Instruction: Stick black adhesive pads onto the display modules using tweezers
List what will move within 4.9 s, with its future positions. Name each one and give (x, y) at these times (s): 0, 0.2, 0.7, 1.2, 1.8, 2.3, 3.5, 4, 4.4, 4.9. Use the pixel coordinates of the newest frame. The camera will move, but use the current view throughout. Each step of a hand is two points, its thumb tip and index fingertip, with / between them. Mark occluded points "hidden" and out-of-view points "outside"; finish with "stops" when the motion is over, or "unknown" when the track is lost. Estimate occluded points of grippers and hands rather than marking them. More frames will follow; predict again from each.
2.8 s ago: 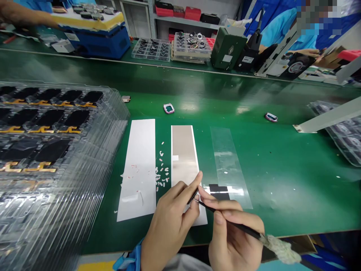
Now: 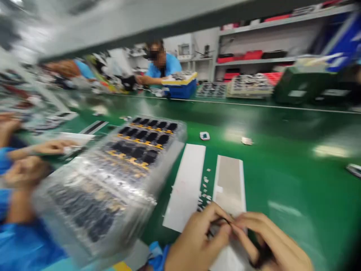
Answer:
black tweezers with tape wrap: hidden (252, 266) (251, 262) (255, 250) (235, 204) (258, 221) (294, 253) (266, 260) (268, 262) outside
display module with flex cable: (221, 224) (220, 222) (219, 221) (220, 225) (222, 236) (217, 225) (213, 217) (214, 220) (216, 219) (208, 216)
left hand: (231, 229)/(236, 226) (228, 224)/(231, 230) (226, 223)/(229, 227) (227, 230)/(232, 235) (225, 237)/(226, 239) (221, 225)/(219, 227) (213, 216)/(214, 222) (215, 220)/(216, 226) (216, 219)/(216, 223) (215, 214)/(208, 216)

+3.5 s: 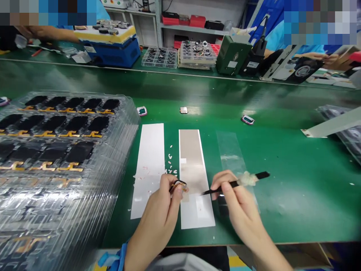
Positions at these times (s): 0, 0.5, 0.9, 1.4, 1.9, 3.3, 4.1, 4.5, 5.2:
black tweezers with tape wrap: (236, 183) (220, 195) (221, 196) (227, 202) (237, 210) (240, 208) (282, 205) (275, 214) (271, 214)
display module with flex cable: (179, 186) (181, 187) (182, 186) (175, 187) (184, 201) (187, 201) (193, 202) (223, 222) (223, 221)
left hand: (179, 185)/(181, 189) (181, 187)/(183, 191) (182, 186)/(183, 189) (181, 182)/(175, 186) (186, 193)/(181, 188) (185, 191)/(189, 199) (195, 199)/(193, 202) (227, 225)/(231, 225) (222, 222)/(230, 224)
right hand: (222, 179)/(211, 191) (203, 195)/(200, 196) (203, 194)/(201, 194) (214, 207)/(216, 200) (223, 206)/(225, 205) (219, 201)/(222, 203) (249, 197)/(257, 197) (250, 211)/(251, 210) (247, 209)/(249, 211)

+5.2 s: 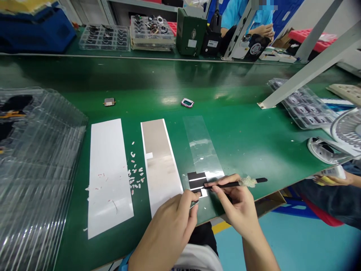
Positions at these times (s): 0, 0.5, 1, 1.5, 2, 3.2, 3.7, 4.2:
black tweezers with tape wrap: (234, 184) (254, 201) (225, 210) (216, 203) (218, 206) hidden hidden (155, 93)
display module with flex cable: (193, 204) (184, 199) (161, 197) (156, 194) (159, 194) hidden hidden (147, 103)
left hand: (193, 206)/(200, 205) (188, 202)/(196, 190) (170, 195)/(178, 165) (169, 195)/(172, 163) (167, 194)/(172, 163) unknown
right hand: (215, 186)/(216, 187) (226, 195)/(234, 196) (195, 201)/(202, 207) (189, 195)/(195, 201) (191, 196)/(198, 201) unknown

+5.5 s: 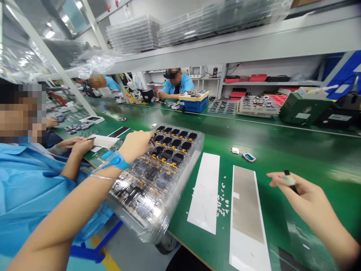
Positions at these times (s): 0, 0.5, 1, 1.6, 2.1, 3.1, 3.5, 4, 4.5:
black tweezers with tape wrap: (292, 184) hidden hidden (252, 248) (245, 211) (260, 214) (262, 221) (318, 250) (319, 262)
display module with flex cable: (152, 143) (233, 226) (238, 221) (229, 218) (240, 243) (227, 219) (227, 220) (243, 239) (253, 260)
left hand: (151, 143)/(153, 139) (230, 228)/(233, 221) (247, 226)/(247, 228) (237, 217)/(240, 220) (246, 243)/(246, 245) (229, 215)/(228, 218) (230, 214)/(229, 219) (246, 237)/(251, 238) (256, 258)/(268, 263)

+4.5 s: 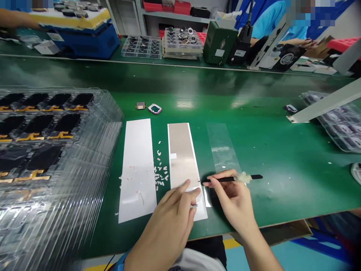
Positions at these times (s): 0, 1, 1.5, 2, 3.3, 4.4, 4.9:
black tweezers with tape wrap: (231, 178) (234, 198) (234, 198) (273, 196) (265, 199) (267, 219) (265, 218)
display module with flex cable: (193, 205) (179, 194) (179, 195) (204, 199) (231, 209) (209, 190) (206, 191)
left hand: (193, 207)/(202, 203) (178, 186)/(184, 191) (179, 186)/(182, 190) (200, 197)/(202, 201) (218, 207)/(229, 207) (205, 196)/(211, 169) (203, 195)/(208, 169)
right hand: (211, 178)/(210, 180) (214, 191)/(218, 195) (213, 192)/(217, 195) (246, 192)/(252, 191) (241, 198)/(246, 198) (233, 203)/(247, 212) (231, 202)/(243, 209)

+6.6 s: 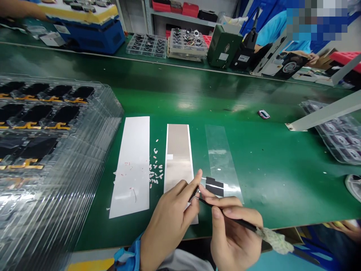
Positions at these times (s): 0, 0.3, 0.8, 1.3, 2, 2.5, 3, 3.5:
black tweezers with tape wrap: (249, 226) (252, 189) (200, 99) (237, 139) (189, 213) (174, 212) (183, 167) (184, 173)
display module with flex cable: (195, 193) (186, 195) (194, 104) (188, 102) stops
display module with flex cable: hidden outside outside outside (161, 186) (157, 191) (164, 201) (147, 188)
left hand: (193, 194)/(205, 169) (186, 189)/(190, 162) unknown
right hand: (218, 208)/(228, 217) (226, 188)/(216, 190) (193, 100)/(196, 99) (221, 140)/(226, 143) (177, 188)/(170, 189) (174, 183)/(167, 186) (165, 172)/(163, 174) (150, 185)/(158, 193)

